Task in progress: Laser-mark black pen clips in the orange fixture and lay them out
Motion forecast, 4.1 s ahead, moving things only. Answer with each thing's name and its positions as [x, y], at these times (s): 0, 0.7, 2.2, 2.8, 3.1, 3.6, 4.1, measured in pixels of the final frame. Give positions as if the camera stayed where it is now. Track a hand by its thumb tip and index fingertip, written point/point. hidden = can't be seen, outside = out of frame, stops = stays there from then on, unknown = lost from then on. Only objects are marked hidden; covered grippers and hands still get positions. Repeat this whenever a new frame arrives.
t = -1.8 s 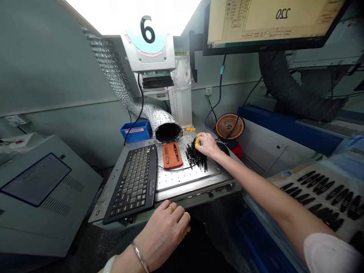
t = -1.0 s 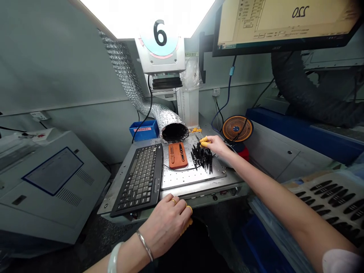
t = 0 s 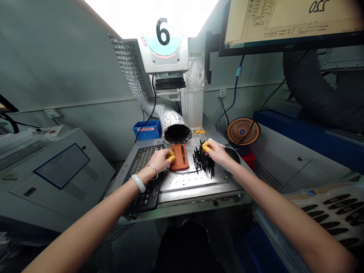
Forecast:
black pen clip: [183, 155] [183, 155] [184, 157] [169, 160] [165, 161] hidden hidden
black pen clip: [201, 146] [201, 148] [194, 149] [183, 155] [184, 155] [183, 156] [184, 153]
left hand: [173, 157]/[172, 160] [174, 154]/[173, 155] [183, 149]/[181, 151] [167, 154]/[165, 156] [164, 155]/[163, 156] [148, 152]/[149, 152] [155, 151]/[156, 152]
right hand: [204, 148]/[203, 149] [204, 150]/[203, 151] [198, 150]/[196, 152] [186, 151]/[186, 152] [185, 152]/[185, 151] [184, 154]/[185, 153] [194, 151]/[191, 150]

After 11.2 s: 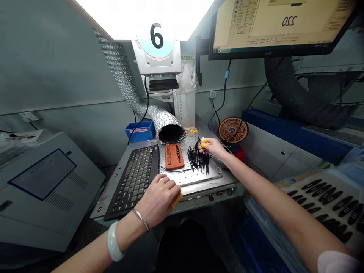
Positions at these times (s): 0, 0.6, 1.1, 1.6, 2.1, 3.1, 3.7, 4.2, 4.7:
black pen clip: [178, 153] [178, 153] [178, 153] [178, 156] [169, 158] hidden hidden [164, 188] [187, 188]
black pen clip: [200, 142] [198, 144] [196, 144] [190, 147] [179, 154] stops
left hand: [177, 193]/[177, 195] [170, 160]/[168, 162] [170, 155]/[169, 156] [179, 150]/[176, 152] [169, 151]/[167, 153] [151, 157]/[150, 158] [145, 154]/[148, 152] [167, 174]/[168, 177] [177, 211]/[181, 212]
right hand: [202, 145]/[201, 143] [200, 147]/[199, 148] [199, 147]/[197, 147] [193, 149]/[192, 150] [180, 151]/[181, 152] [180, 153]/[179, 153] [186, 154]/[183, 151] [190, 162]/[185, 161] [195, 183]/[193, 182]

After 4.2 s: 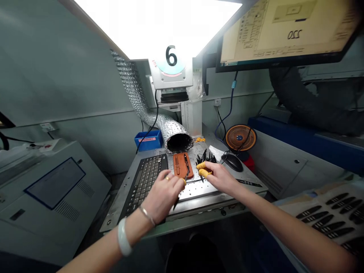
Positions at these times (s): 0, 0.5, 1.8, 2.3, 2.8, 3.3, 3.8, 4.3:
black pen clip: [177, 200] [204, 202] hidden hidden hidden hidden hidden hidden
left hand: [180, 185]/[181, 188] [196, 228]/[199, 228] unknown
right hand: [202, 172]/[197, 171] [212, 196]/[209, 194] unknown

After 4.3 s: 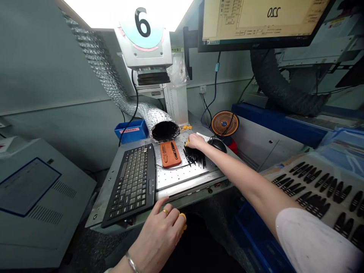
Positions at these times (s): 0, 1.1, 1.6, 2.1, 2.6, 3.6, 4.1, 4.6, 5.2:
black pen clip: [174, 151] [174, 151] [174, 151] [174, 151] [174, 151] [174, 151] [175, 152] [164, 157] hidden
black pen clip: hidden [184, 146] [184, 163] [185, 158] [190, 149] [187, 148] [184, 147] [174, 152] [175, 153]
left hand: [181, 220]/[181, 228] [187, 210]/[187, 213] [188, 172]/[189, 179] [193, 172]/[193, 178] [173, 165]/[172, 169] [165, 153]/[164, 153] [173, 148]/[171, 150] [162, 152]/[160, 153] [148, 157]/[148, 158]
right hand: [187, 145]/[189, 142] [187, 148]/[185, 147] [188, 160]/[184, 160] [188, 158]/[187, 159] [196, 151]/[193, 151] [192, 149]/[190, 149] [188, 148]/[187, 148] [176, 147]/[176, 148] [175, 149]/[175, 149]

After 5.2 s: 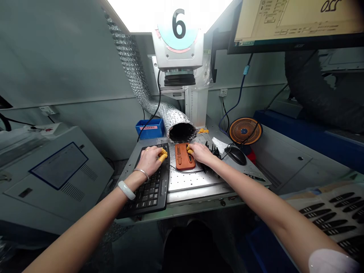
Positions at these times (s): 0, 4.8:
black pen clip: [189, 155] [195, 148]

